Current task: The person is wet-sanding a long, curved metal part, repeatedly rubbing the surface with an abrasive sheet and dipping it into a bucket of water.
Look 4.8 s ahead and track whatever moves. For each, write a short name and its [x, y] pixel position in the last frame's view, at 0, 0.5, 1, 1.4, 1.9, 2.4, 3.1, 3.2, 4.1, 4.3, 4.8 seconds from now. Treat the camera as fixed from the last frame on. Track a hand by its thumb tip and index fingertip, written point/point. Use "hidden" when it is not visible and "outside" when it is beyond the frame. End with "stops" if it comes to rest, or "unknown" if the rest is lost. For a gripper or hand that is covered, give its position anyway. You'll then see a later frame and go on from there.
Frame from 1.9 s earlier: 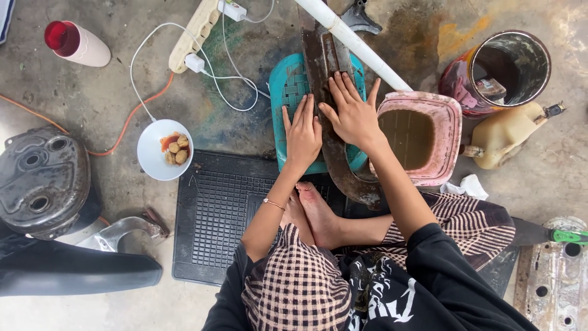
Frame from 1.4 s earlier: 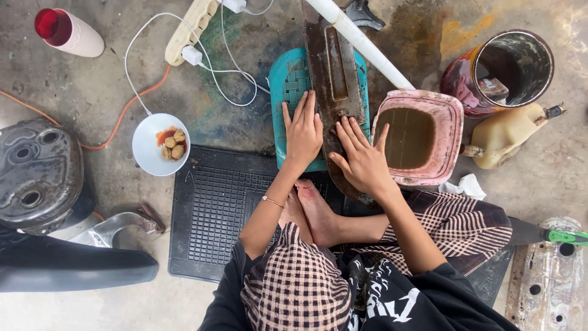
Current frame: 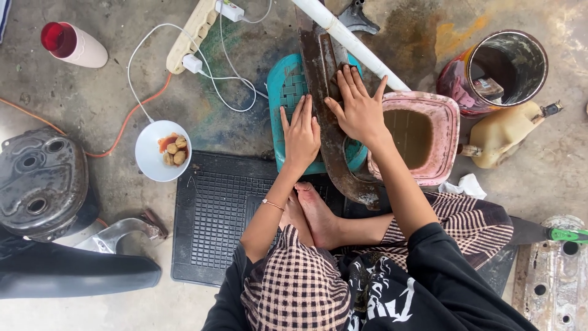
small dark abrasive sheet: [349, 76] [352, 124] [331, 81] [339, 127] [327, 94] [335, 138] [339, 100] [340, 114] [347, 99] [340, 134] [349, 76]
right hand: [326, 98]/[337, 71] [330, 148]/[342, 119] [310, 103]/[319, 77] [321, 153]/[328, 124] [309, 117]/[316, 91] [317, 166]/[324, 134] [320, 124]/[328, 96] [320, 141]/[330, 111] [325, 125]/[338, 95] [321, 161]/[330, 130] [329, 98]/[341, 72]

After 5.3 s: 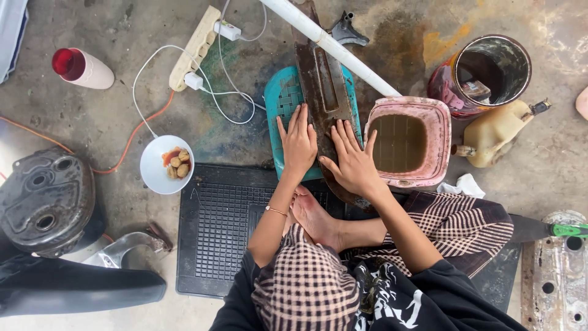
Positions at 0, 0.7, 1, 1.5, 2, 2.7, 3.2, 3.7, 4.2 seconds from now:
small dark abrasive sheet: [341, 130] [335, 86] [338, 135] [330, 81] [342, 135] [340, 101] [346, 115] [333, 85] [348, 134]
right hand: [320, 157]/[331, 128] [315, 110]/[327, 83] [320, 160]/[329, 132] [311, 103]/[321, 78] [325, 161]/[333, 133] [322, 126]/[332, 98] [327, 140]/[337, 112] [312, 110]/[325, 83] [324, 161]/[340, 130]

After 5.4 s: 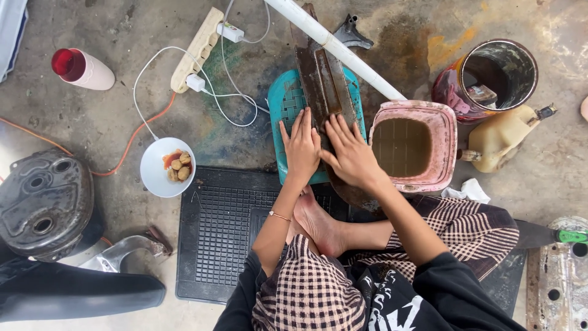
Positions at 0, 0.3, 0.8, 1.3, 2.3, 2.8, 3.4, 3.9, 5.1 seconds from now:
small dark abrasive sheet: [335, 125] [332, 93] [339, 147] [334, 91] [343, 90] [344, 145] [348, 87] [344, 148] [335, 147]
right hand: [317, 153]/[325, 123] [312, 117]/[323, 91] [322, 178]/[329, 146] [316, 113]/[325, 88] [325, 114]/[333, 88] [326, 175]/[333, 143] [330, 111]/[341, 85] [327, 180]/[334, 147] [322, 177]/[326, 145]

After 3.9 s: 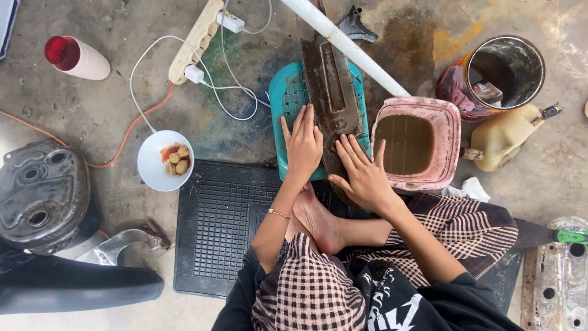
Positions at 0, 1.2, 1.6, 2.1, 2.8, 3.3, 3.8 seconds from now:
small dark abrasive sheet: [345, 144] [337, 143] [336, 89] [340, 148] [339, 100] [345, 139] [343, 86]
right hand: [328, 177]/[336, 143] [323, 173]/[328, 141] [317, 114]/[328, 86] [323, 178]/[329, 146] [319, 127]/[330, 97] [326, 168]/[336, 136] [319, 111]/[335, 82]

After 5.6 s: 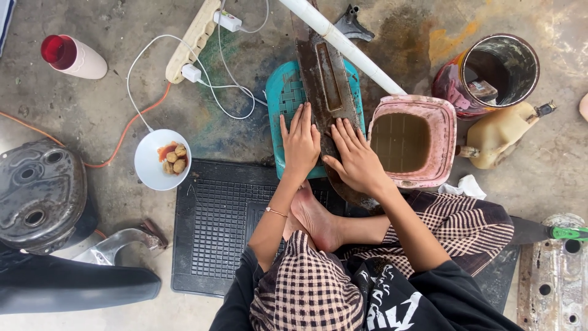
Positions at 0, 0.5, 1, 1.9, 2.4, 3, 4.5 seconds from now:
small dark abrasive sheet: [341, 129] [331, 84] [335, 141] [336, 136] [344, 86] [348, 129] [334, 116]
right hand: [323, 159]/[331, 127] [312, 110]/[321, 82] [317, 173]/[324, 140] [318, 170]/[325, 136] [325, 110]/[334, 83] [327, 159]/[338, 127] [315, 146]/[323, 115]

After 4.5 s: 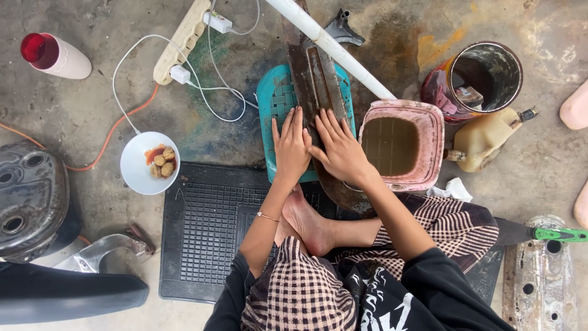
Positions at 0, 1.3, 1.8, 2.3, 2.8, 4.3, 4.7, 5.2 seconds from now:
small dark abrasive sheet: [325, 120] [320, 101] [323, 128] [327, 119] [326, 104] [340, 134] [337, 109] [335, 95]
right hand: [307, 149]/[315, 118] [303, 129]/[310, 99] [308, 158]/[314, 126] [309, 148]/[318, 117] [306, 130]/[315, 100] [320, 164]/[331, 132] [315, 138]/[328, 107] [312, 124]/[326, 92]

